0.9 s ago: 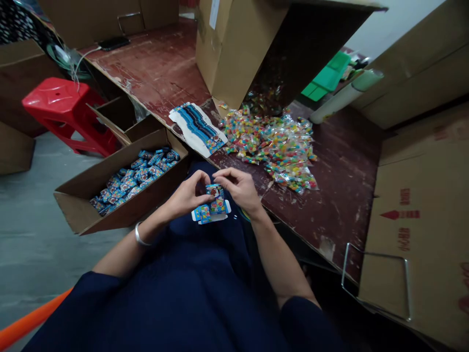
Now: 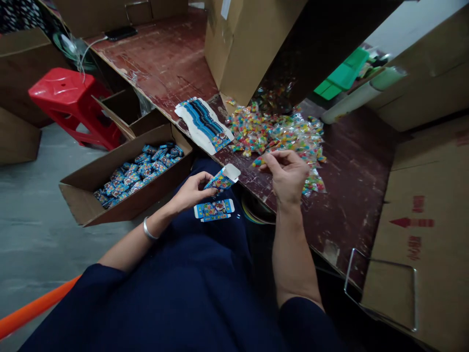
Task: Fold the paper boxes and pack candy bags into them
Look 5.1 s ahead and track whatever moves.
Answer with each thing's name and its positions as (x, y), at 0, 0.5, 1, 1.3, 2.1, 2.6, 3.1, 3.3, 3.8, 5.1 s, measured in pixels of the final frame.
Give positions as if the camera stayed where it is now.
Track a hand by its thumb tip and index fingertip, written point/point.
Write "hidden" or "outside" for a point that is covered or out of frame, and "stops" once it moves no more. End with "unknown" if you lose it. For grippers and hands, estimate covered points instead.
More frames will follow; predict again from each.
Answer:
blue printed paper box: (214, 209) (214, 209) (214, 209) (214, 209) (214, 209) (218, 203) (220, 197) (215, 190) (216, 193) (218, 193)
small clear candy bag: (259, 161) (228, 176) hidden hidden hidden hidden hidden hidden hidden hidden
left hand: (220, 193)/(215, 186) (227, 195)/(221, 186) (226, 194)/(220, 180) (224, 191)/(210, 173) (212, 183)/(212, 172) (216, 204)/(214, 192) (224, 195)/(234, 190) (217, 189)/(228, 186) (225, 193)/(224, 196) (221, 192)/(214, 175)
right hand: (264, 154)/(266, 157) (230, 169)/(232, 177) (225, 179)/(226, 181) (222, 176)/(226, 180) (224, 185)/(226, 177) (226, 198)/(232, 196) (226, 199)/(223, 187) (223, 199)/(224, 196) (225, 193)/(234, 187) (225, 179)/(230, 179)

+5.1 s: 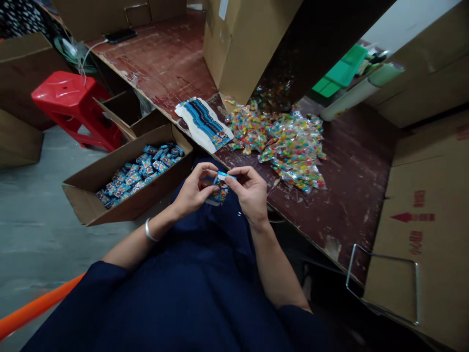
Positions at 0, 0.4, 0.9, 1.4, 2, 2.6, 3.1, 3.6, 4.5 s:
blue printed paper box: (219, 189) (219, 189) (219, 192) (220, 183) (228, 190) (223, 186) (222, 189) (220, 187) hidden
small clear candy bag: hidden hidden hidden (288, 176) (261, 172) hidden hidden hidden hidden
left hand: (222, 189)/(215, 172) (221, 190)/(224, 170) (220, 189)/(216, 179) (218, 187)/(215, 182) (229, 195)/(227, 190) (228, 189)/(223, 173) (228, 190)/(218, 171) (222, 189)/(224, 173) (207, 178)/(206, 171)
right hand: (226, 175)/(231, 176) (229, 172)/(230, 178) (220, 179)/(222, 178) (285, 179)/(286, 173) (275, 164)/(274, 166) (230, 182)/(230, 176) (226, 176)/(231, 180) (229, 172)/(230, 183) (213, 156)/(216, 152)

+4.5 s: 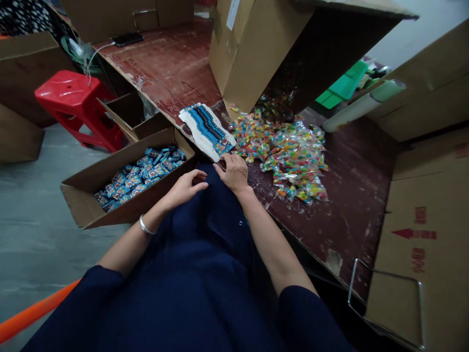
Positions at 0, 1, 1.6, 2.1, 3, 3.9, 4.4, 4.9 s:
blue printed paper box: (224, 146) (212, 189) (217, 188) (221, 197) (220, 197) (214, 193) (223, 193) (226, 193)
small clear candy bag: hidden hidden hidden hidden hidden (278, 179) (264, 192) hidden
left hand: (208, 185)/(208, 178) (212, 201)/(221, 189) (222, 190)/(217, 190) (224, 198)/(224, 184) (225, 198)/(220, 180) (205, 201)/(214, 187) (217, 198)/(219, 195) (226, 205)/(226, 182)
right hand: (215, 163)/(218, 159) (211, 196)/(215, 181) (221, 189)/(221, 187) (229, 186)/(225, 185) (228, 181)/(231, 186) (275, 180)/(279, 180) (273, 189)/(271, 189) (249, 182)/(244, 176)

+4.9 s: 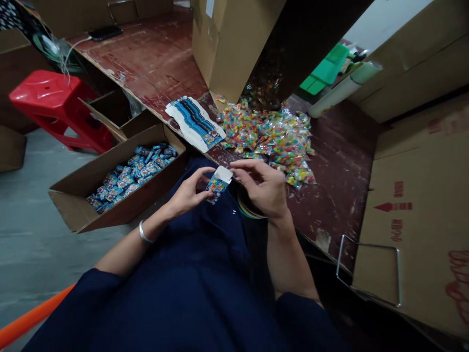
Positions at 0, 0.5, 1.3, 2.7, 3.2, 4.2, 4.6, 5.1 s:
blue printed paper box: hidden hidden hidden (192, 170) (204, 184) (210, 187) (206, 188) (206, 191)
left hand: (217, 195)/(217, 173) (222, 195)/(216, 181) (215, 190)/(213, 171) (190, 162)/(199, 166) (209, 188)/(212, 186) (213, 186)/(207, 175) (210, 186)/(201, 174) (211, 189)/(212, 175)
right hand: (236, 171)/(232, 164) (220, 183)/(223, 183) (217, 175)/(218, 179) (196, 195)/(192, 188) (211, 182)/(220, 178) (219, 176)/(222, 177) (211, 174)/(216, 172) (215, 181)/(213, 183)

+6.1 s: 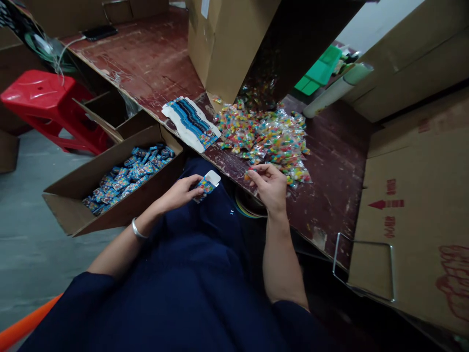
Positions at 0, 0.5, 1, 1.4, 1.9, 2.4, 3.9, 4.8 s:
blue printed paper box: (206, 186) (211, 186) (212, 186) (213, 191) (208, 187) (185, 166) hidden hidden
small clear candy bag: (251, 178) (217, 177) hidden hidden hidden hidden hidden hidden
left hand: (205, 191)/(207, 188) (214, 194)/(214, 186) (214, 191)/(212, 173) (217, 194)/(206, 181) (209, 192)/(206, 172) (184, 170)/(186, 160) (205, 187)/(209, 186) (210, 187)/(205, 174)
right hand: (248, 170)/(252, 170) (216, 174)/(219, 180) (217, 181)/(212, 178) (217, 181)/(218, 182) (212, 173)/(216, 176) (204, 165)/(205, 158) (207, 179)/(216, 175) (213, 175)/(215, 177)

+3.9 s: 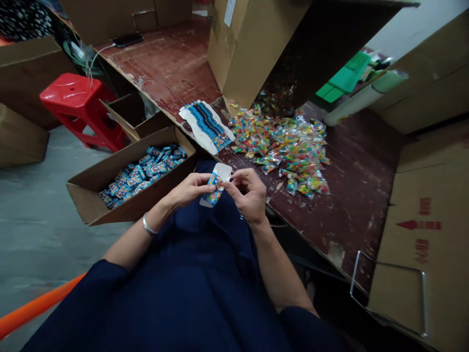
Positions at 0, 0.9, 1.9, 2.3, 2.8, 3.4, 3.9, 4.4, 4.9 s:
blue printed paper box: (215, 186) (221, 190) (218, 195) (211, 193) (218, 185) (223, 189) (224, 189) (224, 190) (221, 186)
small clear candy bag: hidden hidden hidden (270, 164) (251, 161) (231, 181) hidden hidden hidden
left hand: (219, 189)/(222, 188) (224, 190)/(220, 177) (222, 189)/(220, 178) (208, 192)/(211, 180) (215, 191)/(215, 185) (221, 200)/(219, 191) (227, 196)/(221, 176) (230, 195)/(222, 180) (225, 192)/(218, 171)
right hand: (222, 181)/(231, 178) (228, 178)/(229, 180) (220, 184)/(221, 183) (265, 166)/(268, 162) (254, 163)/(254, 158) (227, 173)/(228, 176) (225, 176)/(224, 167) (228, 181)/(229, 182) (225, 176)/(231, 176)

